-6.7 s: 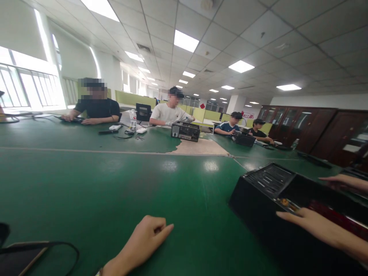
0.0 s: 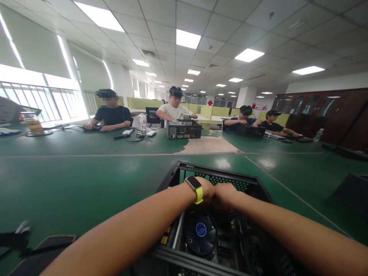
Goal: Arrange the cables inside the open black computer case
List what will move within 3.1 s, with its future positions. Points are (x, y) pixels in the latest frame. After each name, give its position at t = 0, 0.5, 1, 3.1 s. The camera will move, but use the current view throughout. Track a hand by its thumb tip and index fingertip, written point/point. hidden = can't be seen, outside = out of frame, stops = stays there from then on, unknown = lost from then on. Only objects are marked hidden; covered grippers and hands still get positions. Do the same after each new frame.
open black computer case with blue-label fan: (216, 226) (216, 226) (216, 226) (202, 197)
red, yellow and black cable bundle: (221, 205) (214, 207) (214, 206) (201, 185)
right hand: (212, 207)/(213, 201) (205, 199)/(207, 196) (212, 197)/(207, 196) (217, 198)/(209, 192)

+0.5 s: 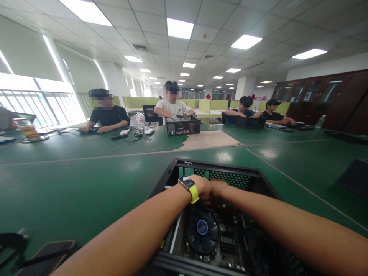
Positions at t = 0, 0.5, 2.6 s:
open black computer case with blue-label fan: (216, 222) (216, 222) (203, 193)
red, yellow and black cable bundle: (216, 202) (215, 202) (201, 182)
right hand: (206, 194)/(208, 191) (212, 193)/(208, 191) (217, 194)/(209, 188)

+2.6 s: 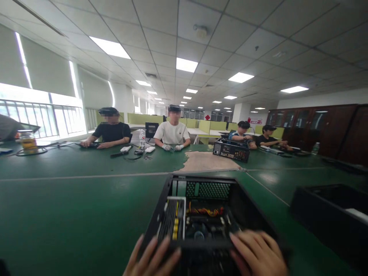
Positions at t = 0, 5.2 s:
left hand: (164, 248)/(177, 239) outside

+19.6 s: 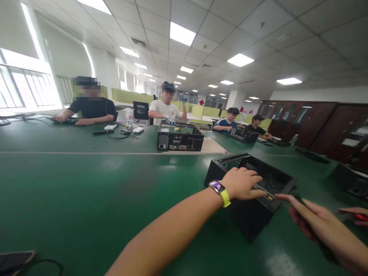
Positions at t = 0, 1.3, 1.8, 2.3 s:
open black computer case with blue-label fan: (251, 192) (190, 250) (189, 254) (186, 208)
right hand: (287, 201)/(283, 212) (206, 236)/(204, 235) (224, 265)/(219, 265) (223, 220)/(215, 213)

